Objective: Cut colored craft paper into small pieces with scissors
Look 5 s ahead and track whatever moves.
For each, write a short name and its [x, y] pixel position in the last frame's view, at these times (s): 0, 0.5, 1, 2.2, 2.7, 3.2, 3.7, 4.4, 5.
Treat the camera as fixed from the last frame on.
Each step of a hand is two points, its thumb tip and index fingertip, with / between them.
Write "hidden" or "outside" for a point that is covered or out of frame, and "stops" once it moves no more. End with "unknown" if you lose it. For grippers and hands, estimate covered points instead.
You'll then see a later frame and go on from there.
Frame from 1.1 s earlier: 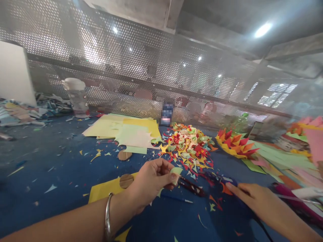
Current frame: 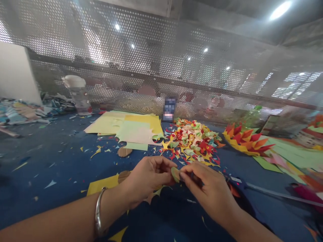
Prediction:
left hand: [178, 179]/[177, 169] [173, 175]/[175, 177] [176, 179]/[176, 181] [181, 172]/[176, 175] [180, 173]/[176, 176] [181, 176]/[178, 177] [180, 174]/[177, 178] [176, 175]/[176, 175] [170, 176]/[171, 167]
right hand: [184, 174]/[182, 179] [183, 178]/[180, 181] [184, 178]/[183, 184] [185, 182]/[182, 180] [186, 182]/[181, 181] [186, 184]/[183, 184] [187, 181]/[184, 183] stops

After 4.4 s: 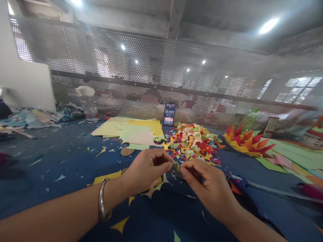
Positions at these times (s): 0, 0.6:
left hand: [173, 166]/[174, 167] [169, 167]/[169, 159]

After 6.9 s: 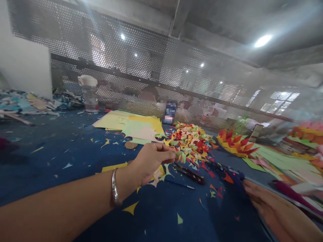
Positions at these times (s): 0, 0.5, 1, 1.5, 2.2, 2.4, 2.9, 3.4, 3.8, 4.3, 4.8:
small folded green paper petal: [180, 157] [188, 160] [180, 158] [180, 156] [185, 154] [188, 152] [174, 172] stops
left hand: [179, 155]/[174, 155] [186, 163]/[181, 162] [182, 160]/[178, 156] [180, 156]/[177, 157] [173, 146]/[170, 147] [163, 139]/[163, 140] [156, 144]/[161, 145] [169, 186]/[165, 175] [159, 167]/[162, 171] [190, 130]/[187, 128] [150, 127]/[150, 128]
right hand: [248, 190]/[243, 183] [189, 165]/[188, 169] [181, 160]/[177, 163] [184, 159]/[178, 164] [189, 157]/[189, 165] [190, 155]/[191, 164] [180, 174]/[184, 182] [184, 158]/[190, 167] [193, 153]/[201, 163] [200, 145]/[208, 156] [191, 168]/[193, 169]

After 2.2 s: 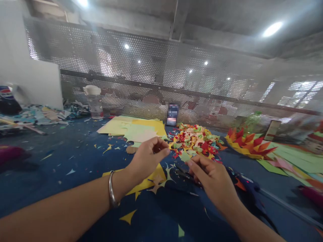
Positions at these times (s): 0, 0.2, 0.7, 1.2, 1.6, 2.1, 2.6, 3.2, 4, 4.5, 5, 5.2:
small folded green paper petal: [185, 157] [189, 155] [175, 178] stops
dark red-handled scissors: [187, 176] [187, 176] [187, 176] [187, 176] [187, 176] [187, 176] [187, 176] [188, 175] [202, 164] [202, 158] [211, 155] [213, 158]
pale pink paper with scalloped edges: [141, 133] [141, 133] [141, 133] [141, 133] [141, 133] [141, 133] [141, 133] [144, 135] [154, 117] [173, 129] [181, 131] [181, 132]
left hand: [171, 150]/[168, 150] [161, 143]/[161, 143] [154, 148]/[159, 149] [167, 193]/[164, 181] [157, 173]/[160, 176] [191, 131]/[188, 129] [149, 131]/[150, 131] [136, 137]/[134, 133] [146, 121]/[143, 118] [165, 134]/[162, 130] [171, 137]/[168, 134] [168, 137]/[168, 133]
right hand: [188, 161]/[189, 170] [190, 159]/[192, 168] [180, 179]/[185, 188] [184, 162]/[191, 172] [192, 156]/[202, 168] [201, 147]/[210, 159] [194, 172]/[196, 174] [197, 178]/[194, 177] [200, 170]/[201, 170] [203, 155]/[206, 158] [210, 148]/[209, 152] [207, 145]/[209, 150]

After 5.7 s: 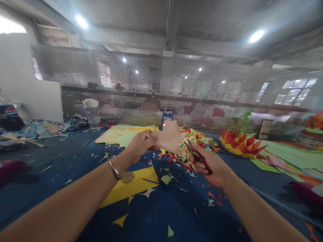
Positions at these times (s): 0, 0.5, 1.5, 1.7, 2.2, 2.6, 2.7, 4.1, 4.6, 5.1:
dark red-handled scissors: [197, 155] [198, 154] [193, 155] [194, 154] [197, 157] [199, 156] [199, 156] [196, 145] [195, 146] [198, 150]
pale pink paper with scalloped edges: [169, 137] [171, 141] [170, 135] [170, 135] [132, 142] [105, 183] stops
light green paper sheet: [124, 138] [124, 138] [124, 138] [124, 138] [124, 138] [124, 138] [124, 138] [134, 141] [135, 138] [157, 168]
left hand: [160, 143]/[158, 140] [164, 147]/[159, 144] [167, 144]/[162, 140] [165, 143]/[160, 139] [120, 133]/[125, 122] [95, 163]/[100, 151] [105, 161]/[109, 150] [128, 137]/[127, 135] [134, 129]/[133, 128] [154, 149]/[158, 145]
right hand: [191, 143]/[194, 154] [192, 143]/[193, 150] [188, 145]/[188, 153] [190, 144]/[190, 152] [192, 142]/[192, 150] [194, 140]/[192, 146] [194, 140]/[192, 146] [190, 144]/[192, 147] stops

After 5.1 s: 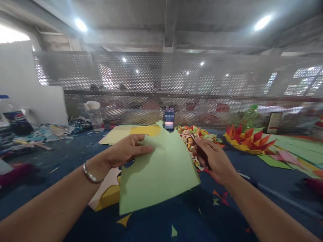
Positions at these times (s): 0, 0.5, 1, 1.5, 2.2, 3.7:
dark red-handled scissors: [199, 149] [192, 148] [198, 143] [205, 140] [201, 141] [191, 144]
light green paper sheet: [157, 168] [162, 180] [165, 158] [173, 148] [171, 150] [151, 147]
left hand: [154, 149]/[159, 144] [158, 161]/[164, 151] [147, 140]/[152, 135] [142, 137]/[154, 134] unknown
right hand: [196, 138]/[192, 146] [184, 148]/[188, 153] [190, 144]/[193, 147] [194, 140]/[200, 144] [191, 141]/[196, 147] [185, 144]/[185, 148]

